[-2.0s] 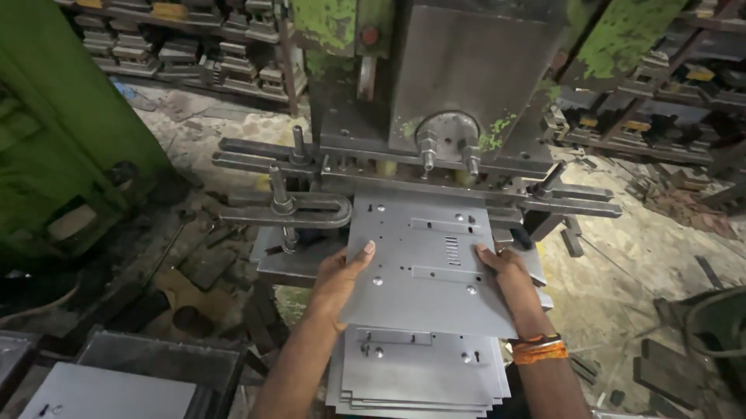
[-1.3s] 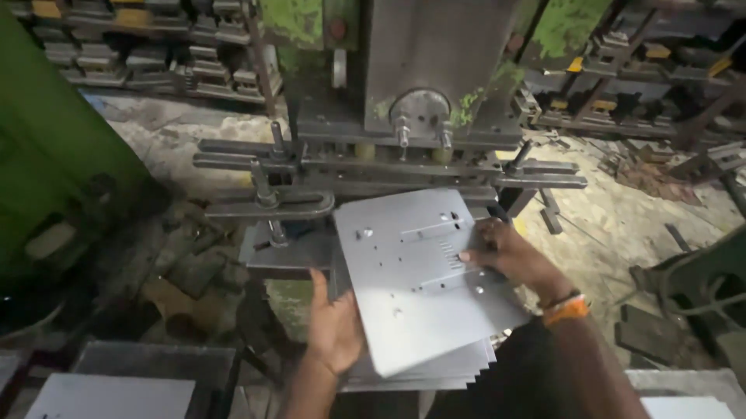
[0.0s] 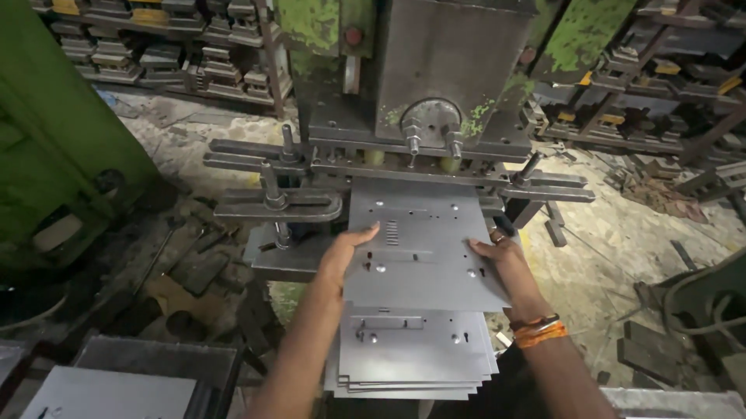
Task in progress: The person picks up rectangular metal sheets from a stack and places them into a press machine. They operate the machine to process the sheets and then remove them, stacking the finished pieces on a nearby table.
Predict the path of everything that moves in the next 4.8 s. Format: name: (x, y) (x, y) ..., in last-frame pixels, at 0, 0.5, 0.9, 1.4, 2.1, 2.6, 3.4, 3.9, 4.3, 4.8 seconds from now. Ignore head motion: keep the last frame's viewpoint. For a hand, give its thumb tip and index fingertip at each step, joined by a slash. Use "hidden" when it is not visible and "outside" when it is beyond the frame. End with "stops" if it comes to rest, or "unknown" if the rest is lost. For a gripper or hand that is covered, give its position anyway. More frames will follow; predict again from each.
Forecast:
punched grey metal sheet: (422, 241) (410, 237) (410, 236) (411, 240) (393, 278) stops
punched grey metal sheet: (107, 399) (107, 399) (107, 399) (107, 399) (107, 399) outside outside outside outside (135, 397)
left hand: (376, 226)/(387, 239) (365, 216)/(363, 223) (362, 215)/(365, 221) (365, 216)/(362, 222) (272, 277)/(272, 271) (27, 375)/outside (92, 366)/(58, 375) (65, 344)/(39, 369) (27, 352)/outside (45, 318)/(77, 320)
right hand: (472, 240)/(466, 230) (461, 234)/(457, 232) (460, 235)/(455, 230) (461, 239)/(460, 239) (393, 285)/(393, 263) outside/(191, 413) outside outside outside (245, 386)/(255, 375)

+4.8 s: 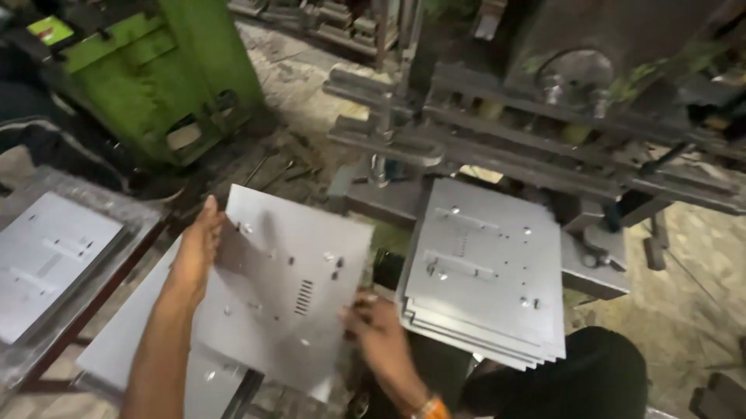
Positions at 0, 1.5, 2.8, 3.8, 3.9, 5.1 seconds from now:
punched grey metal sheet: (280, 289) (538, 204) (533, 225) (547, 237) (547, 221) (528, 213)
left hand: (206, 205)/(221, 215) (476, 194)/(473, 195) (462, 207)/(476, 214) (481, 225)/(493, 224) (483, 208)/(490, 206) (472, 190)/(478, 192)
right hand: (347, 313)/(355, 306) (583, 222)/(573, 215) (575, 230)/(597, 234) (611, 247)/(604, 241) (608, 238)/(590, 233) (586, 228)/(583, 218)

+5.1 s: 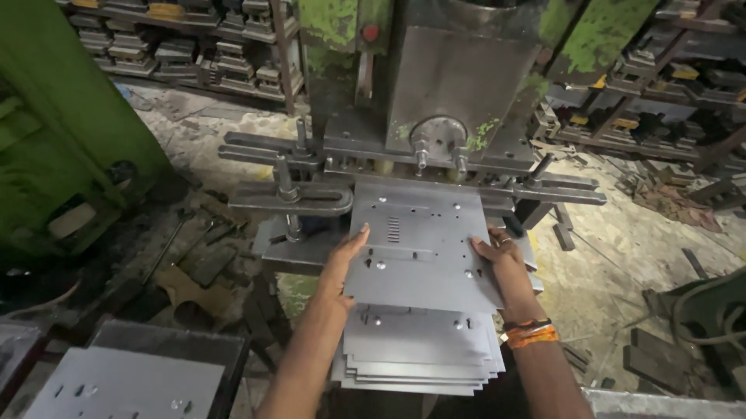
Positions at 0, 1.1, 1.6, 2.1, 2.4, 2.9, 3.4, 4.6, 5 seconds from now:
punched grey metal sheet: (422, 239) (423, 325) stops
punched grey metal sheet: (138, 390) outside outside outside outside (207, 365) (412, 290) (421, 238) (421, 241)
left hand: (365, 229)/(376, 226) (118, 369)/(70, 364) (110, 382)/(57, 391) (76, 357)/(41, 375) (69, 342)/(42, 359) (122, 326)/(139, 314) (366, 292)/(362, 279) (379, 225)/(377, 225) (376, 227)/(375, 225)
right hand: (473, 241)/(472, 231) outside/(213, 415) outside outside outside (304, 334)/(312, 334) (479, 285)/(474, 267) (475, 234)/(469, 237) (476, 237)/(468, 232)

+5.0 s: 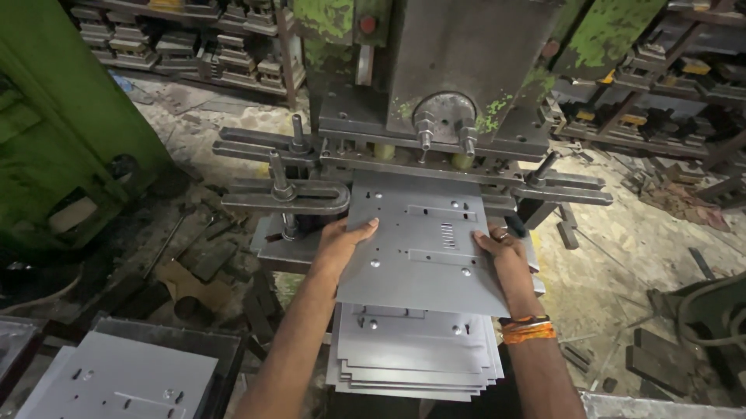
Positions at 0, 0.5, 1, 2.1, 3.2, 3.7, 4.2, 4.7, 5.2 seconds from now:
punched grey metal sheet: (421, 239) (420, 240) (415, 331) (438, 249) (422, 234) (422, 238) (394, 300) stops
punched grey metal sheet: (134, 384) (134, 384) (134, 384) (134, 384) (134, 384) (134, 384) (134, 384) outside outside
left hand: (375, 223)/(374, 221) (374, 225)/(373, 226) (337, 267)/(392, 271) (381, 223)/(398, 225) (373, 210)/(378, 214) (376, 217)/(374, 216) (284, 250)/(280, 245) (136, 377)/(86, 367) (135, 369)/(99, 361)
right hand: (479, 235)/(471, 229) (475, 235)/(469, 235) (438, 292)/(425, 228) (490, 249)/(486, 257) (475, 231)/(469, 233) (475, 235)/(474, 221) (385, 285)/(387, 264) (215, 416)/(218, 402) (222, 406)/(213, 399)

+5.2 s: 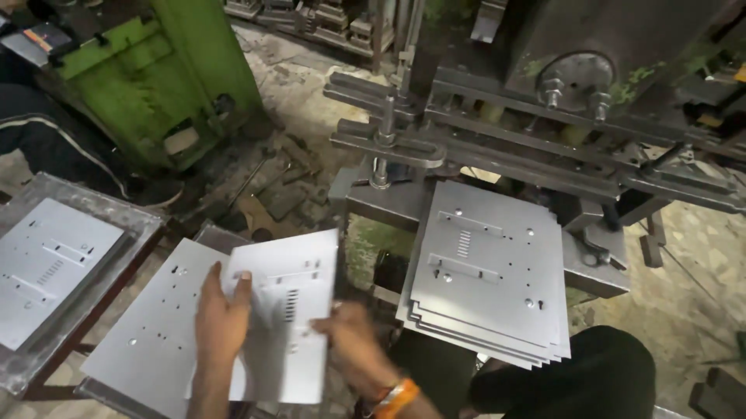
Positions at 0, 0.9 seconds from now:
punched grey metal sheet: (274, 317) (544, 208)
left hand: (245, 276)/(215, 263) (488, 201)/(486, 191)
right hand: (312, 325)/(304, 318) (605, 231)/(597, 228)

